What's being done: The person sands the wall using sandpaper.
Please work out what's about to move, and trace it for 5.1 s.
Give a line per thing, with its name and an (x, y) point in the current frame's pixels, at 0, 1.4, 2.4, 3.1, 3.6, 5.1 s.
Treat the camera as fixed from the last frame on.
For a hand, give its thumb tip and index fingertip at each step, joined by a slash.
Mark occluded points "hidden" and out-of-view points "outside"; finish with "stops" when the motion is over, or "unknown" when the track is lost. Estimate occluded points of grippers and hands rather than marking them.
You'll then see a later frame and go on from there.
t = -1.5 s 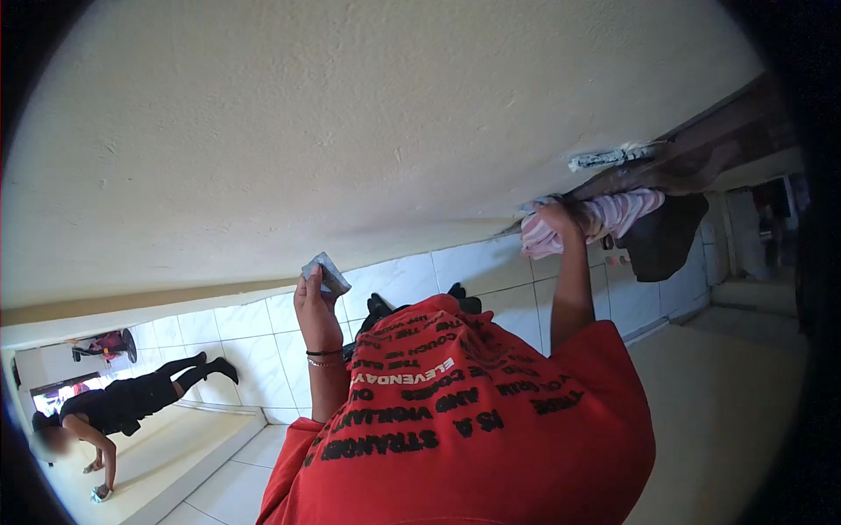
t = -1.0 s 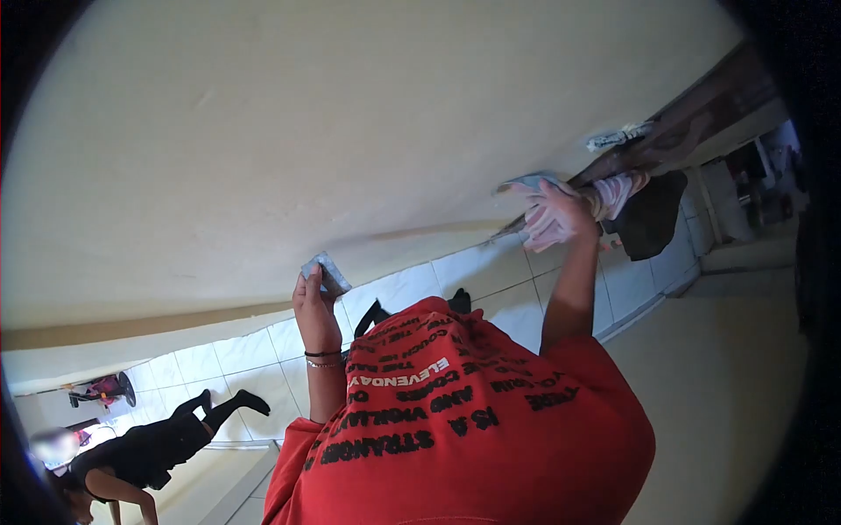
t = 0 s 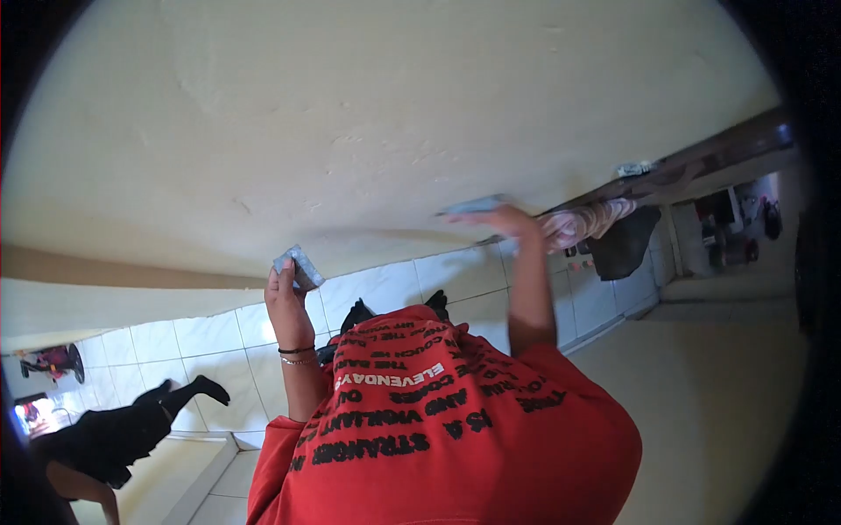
small folded gray sandpaper: (298, 268) (455, 224) (332, 266) (415, 287) (479, 256) (454, 237)
larger gray sandpaper sheet: (473, 206) (566, 189) (546, 197) (448, 277) (505, 226) (589, 181)
left hand: (285, 262)/(293, 254) (449, 213)/(453, 215) (321, 258)/(329, 252) (417, 265)/(428, 274) (479, 236)/(483, 246) (445, 224)/(452, 228)
right hand: (461, 228)/(451, 225) (556, 199)/(538, 203) (547, 201)/(527, 207) (439, 298)/(423, 291) (521, 230)/(495, 218) (585, 179)/(589, 177)

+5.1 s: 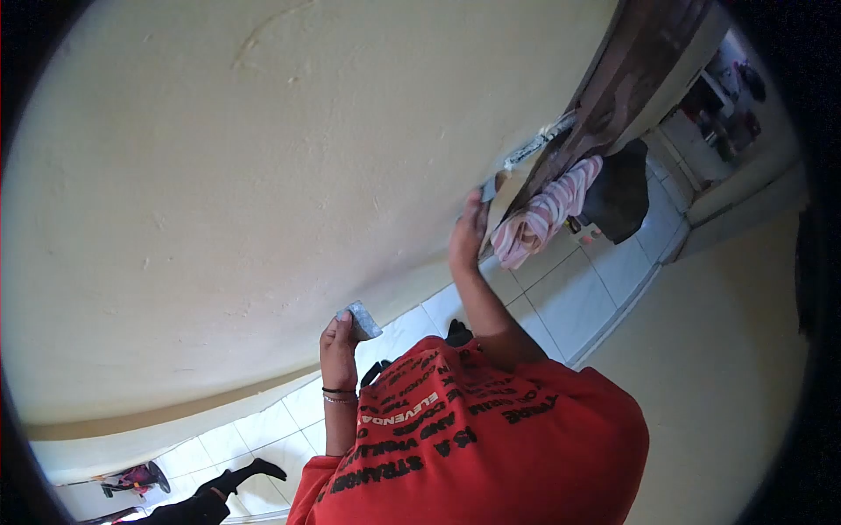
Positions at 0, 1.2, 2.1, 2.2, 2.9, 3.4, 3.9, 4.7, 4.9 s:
larger gray sandpaper sheet: (489, 190) (506, 182) (474, 201) (475, 203) (464, 208) (488, 194) (505, 175) (497, 181) (466, 211)
right hand: (475, 195)/(494, 182) (490, 176)/(510, 153) (475, 191)/(499, 165) (466, 194)/(493, 167) (451, 194)/(485, 171) (475, 180)/(501, 163) (489, 170)/(506, 157) (490, 173)/(499, 163) (457, 205)/(480, 177)

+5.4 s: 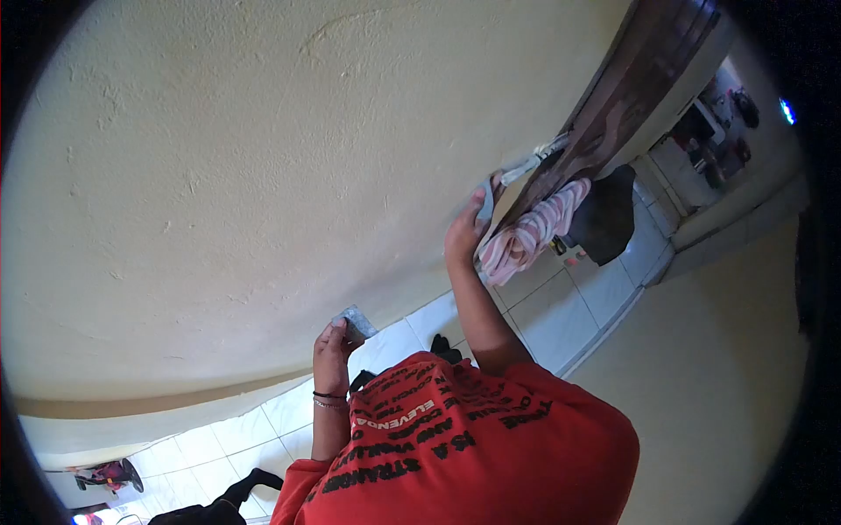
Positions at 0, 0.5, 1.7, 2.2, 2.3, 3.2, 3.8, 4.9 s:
small folded gray sandpaper: (355, 324) (351, 323) (349, 328) (351, 327) (351, 326) (341, 329) (319, 340) (282, 366)
larger gray sandpaper sheet: (486, 202) (502, 184) (530, 132) (562, 115) (551, 117) (430, 138) (283, 227) (193, 331)
left hand: (340, 322)/(353, 317) (337, 322)/(349, 317) (336, 324)/(348, 325) (335, 324)/(348, 324) (336, 324)/(348, 323) (326, 327)/(339, 327) (304, 339)/(316, 337) (268, 363)/(278, 358)
right hand: (476, 192)/(495, 175) (494, 171)/(512, 156) (520, 118)/(542, 114) (551, 105)/(559, 100) (547, 107)/(559, 101) (412, 128)/(475, 77) (261, 253)/(281, 177) (186, 355)/(165, 322)

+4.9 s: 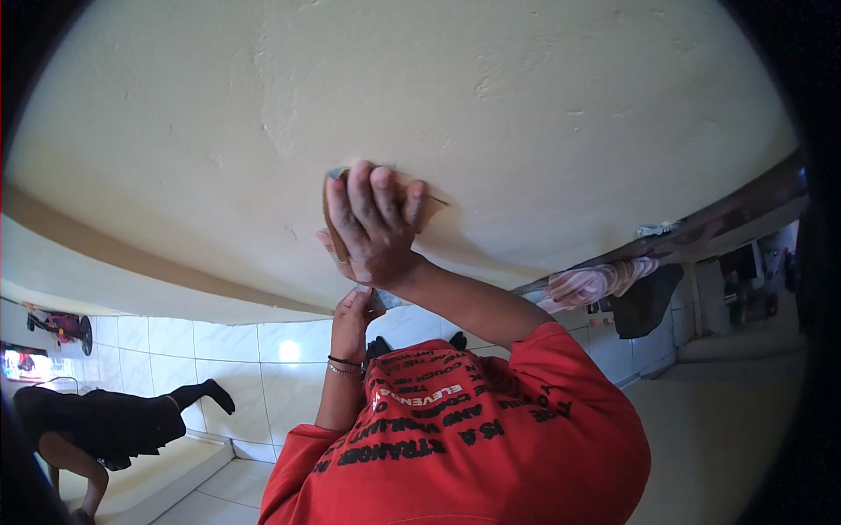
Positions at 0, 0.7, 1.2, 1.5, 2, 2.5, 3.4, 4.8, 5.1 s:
small folded gray sandpaper: (380, 297) (330, 299) (415, 284) (403, 289) (404, 295) (395, 286) (399, 288) (471, 348) (417, 338)
larger gray sandpaper sheet: (361, 210) (416, 312) (473, 297) (491, 291) (511, 257) (471, 253) (487, 231) (486, 330) (435, 322)
left hand: (365, 288)/(378, 287) (315, 299)/(324, 294) (408, 275)/(417, 278) (406, 279)/(408, 277) (400, 286)/(401, 283) (390, 278)/(393, 276) (389, 286)/(395, 285) (464, 342)/(468, 349) (411, 332)/(416, 346)
right hand: (321, 233)/(331, 180) (408, 310)/(414, 303) (501, 274)/(471, 269) (515, 266)/(494, 263) (536, 242)/(523, 243) (487, 237)/(484, 245) (503, 216)/(500, 223) (476, 361)/(469, 366) (417, 349)/(409, 356)

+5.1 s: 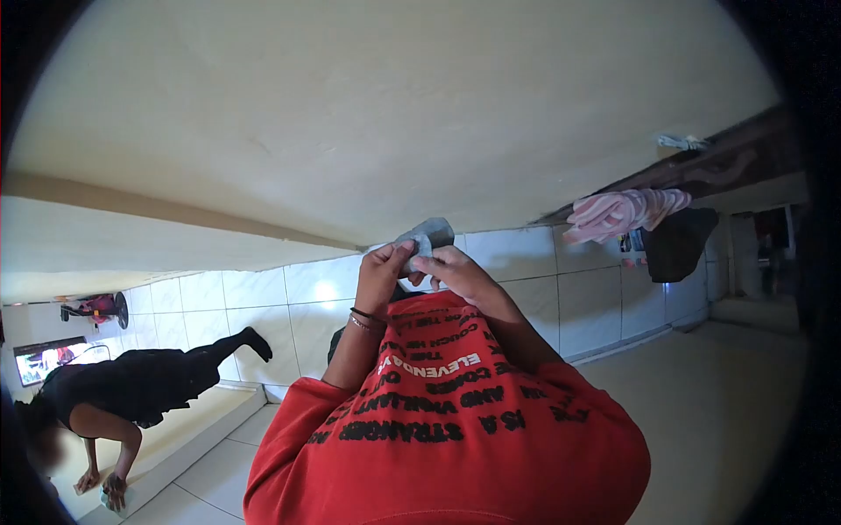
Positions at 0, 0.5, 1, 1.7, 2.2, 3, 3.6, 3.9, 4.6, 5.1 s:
small folded gray sandpaper: (417, 251) (353, 238) (345, 203) (355, 203) (357, 199) (328, 150) (336, 162) (347, 168) (341, 160) (332, 174)
larger gray sandpaper sheet: (435, 234) (341, 257) (319, 235) (318, 221) stops
left hand: (409, 244)/(415, 260) (337, 238)/(345, 249) (311, 245)/(317, 238) (303, 230)/(311, 220) (304, 231)/(313, 222) (306, 232)/(315, 222) (303, 230)/(311, 219) stops
right hand: (416, 263)/(410, 272) (351, 235)/(346, 241) (346, 195)/(341, 206) (360, 199)/(354, 202) (358, 188)/(358, 195) (324, 151)/(323, 163) (329, 155)/(332, 166) (341, 164)/(344, 177) (336, 157)/(335, 170) (331, 161)/(337, 176)

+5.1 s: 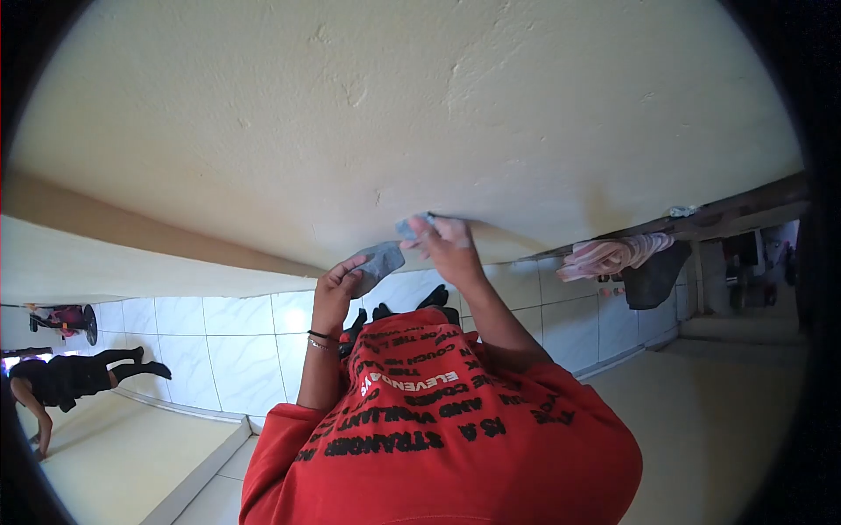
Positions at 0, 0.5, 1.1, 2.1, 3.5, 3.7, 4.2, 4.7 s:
small folded gray sandpaper: (414, 226) (393, 201) (451, 185) (476, 191) (437, 263) (432, 263) (406, 282) (410, 286)
larger gray sandpaper sheet: (377, 265) (377, 268) (382, 269) (393, 280) (396, 282) (395, 282) (392, 271) (433, 269)
left hand: (358, 272)/(365, 260) (358, 276)/(365, 263) (362, 276)/(370, 263) (371, 282)/(383, 273) (379, 290)/(382, 274) (379, 292)/(383, 279) (395, 287)/(401, 285) (399, 284)/(403, 288)
right hand: (420, 213)/(413, 226) (388, 203)/(386, 209) (460, 171)/(436, 181) (476, 182)/(459, 186) (444, 260)/(431, 263) (438, 261)/(425, 264) (416, 288)/(408, 291) (433, 282)/(416, 280)

